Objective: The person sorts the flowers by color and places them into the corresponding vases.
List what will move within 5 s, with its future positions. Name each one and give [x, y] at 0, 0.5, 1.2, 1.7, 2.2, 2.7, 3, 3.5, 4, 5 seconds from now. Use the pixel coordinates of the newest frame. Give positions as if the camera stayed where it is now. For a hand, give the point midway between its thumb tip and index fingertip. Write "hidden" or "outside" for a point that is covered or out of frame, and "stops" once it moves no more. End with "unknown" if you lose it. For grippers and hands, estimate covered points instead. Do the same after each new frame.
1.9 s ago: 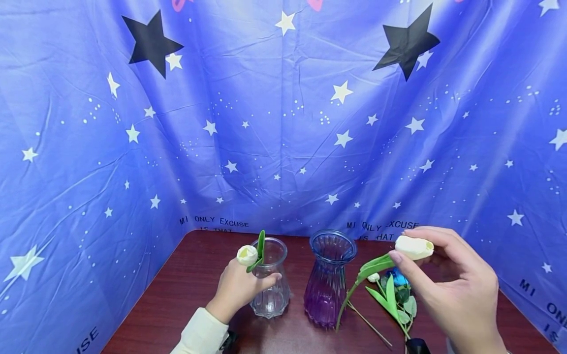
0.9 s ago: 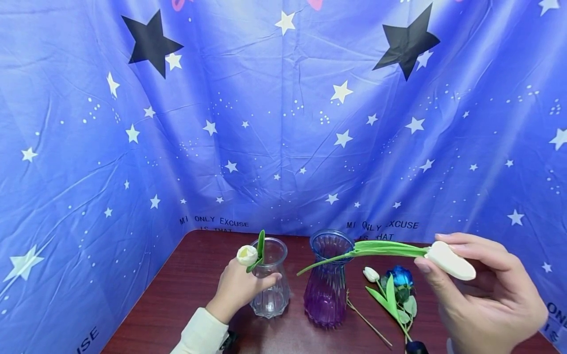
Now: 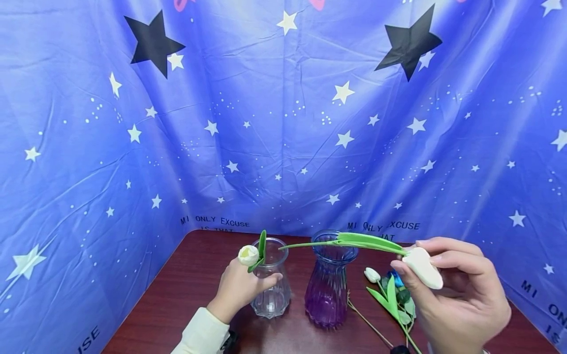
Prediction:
white tulip with green leaves: [369, 242] [350, 251] [335, 259] [320, 263] [304, 255] [292, 251] [286, 254] [281, 258] [274, 263] [254, 269]
right hand: [424, 264] [399, 270] [380, 285] [361, 290] [336, 269] [316, 258] [308, 258] [300, 261] [290, 268] [268, 284]

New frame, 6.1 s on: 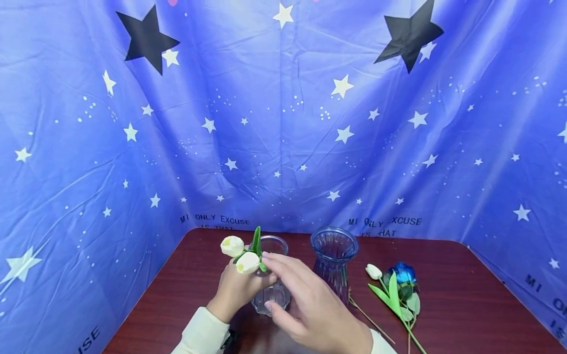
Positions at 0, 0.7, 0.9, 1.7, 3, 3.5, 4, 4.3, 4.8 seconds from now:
right hand: [272, 283] [292, 293] [302, 288] [340, 267] [369, 243] [359, 250] [354, 259] [352, 263] [354, 271]

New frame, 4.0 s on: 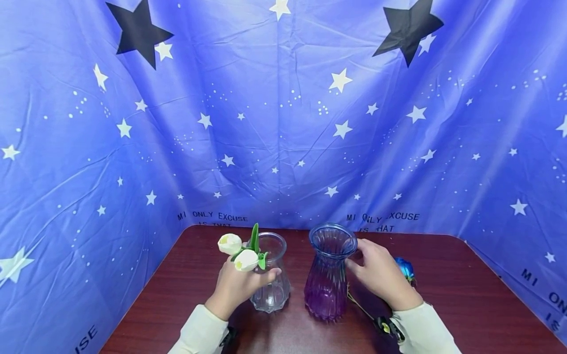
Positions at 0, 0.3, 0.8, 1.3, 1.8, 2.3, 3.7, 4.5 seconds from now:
right hand: [352, 255] [351, 258] [352, 266] [353, 274] [352, 279] [352, 284] [360, 288] [386, 284]

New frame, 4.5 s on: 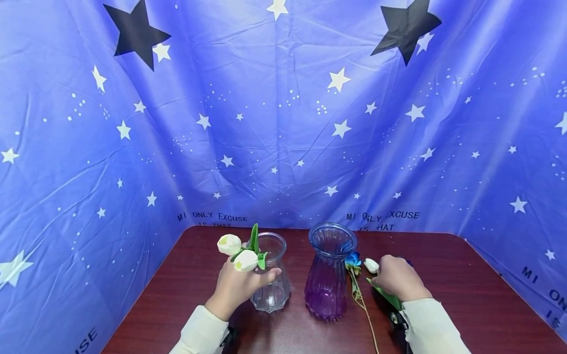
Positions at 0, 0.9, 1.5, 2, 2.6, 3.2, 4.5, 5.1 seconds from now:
white tulip with green leaves: [382, 283] [383, 277] [382, 280] [381, 279] [382, 270] [392, 266] [408, 258] [427, 260]
right hand: [386, 283] [392, 284] [396, 280] [396, 277] [397, 269] [396, 253] [403, 237] [412, 236]

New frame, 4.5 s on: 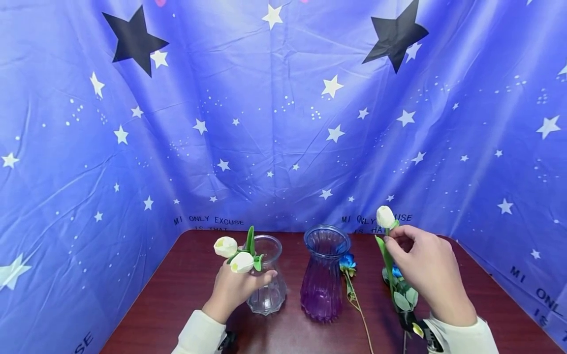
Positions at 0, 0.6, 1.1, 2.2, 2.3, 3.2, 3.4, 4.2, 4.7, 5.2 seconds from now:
white tulip with green leaves: [387, 253] [388, 249] [385, 250] [375, 256] [374, 256] [373, 240] [373, 237] [361, 238] [346, 242] [337, 244]
right hand: [394, 239] [402, 237] [403, 238] [398, 248] [397, 249] [408, 241] [409, 241] [393, 245] [379, 248] [368, 250]

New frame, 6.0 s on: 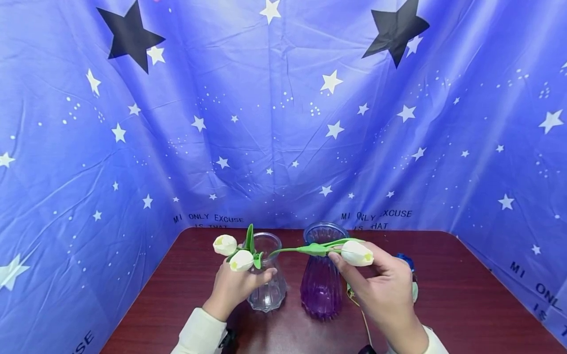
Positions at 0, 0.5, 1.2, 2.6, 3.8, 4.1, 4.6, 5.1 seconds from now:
white tulip with green leaves: [317, 249] [312, 251] [303, 244] [284, 256] [272, 252] stops
right hand: [344, 253] [338, 254] [333, 258] [304, 263] [282, 281] [279, 280] [288, 276] [306, 274]

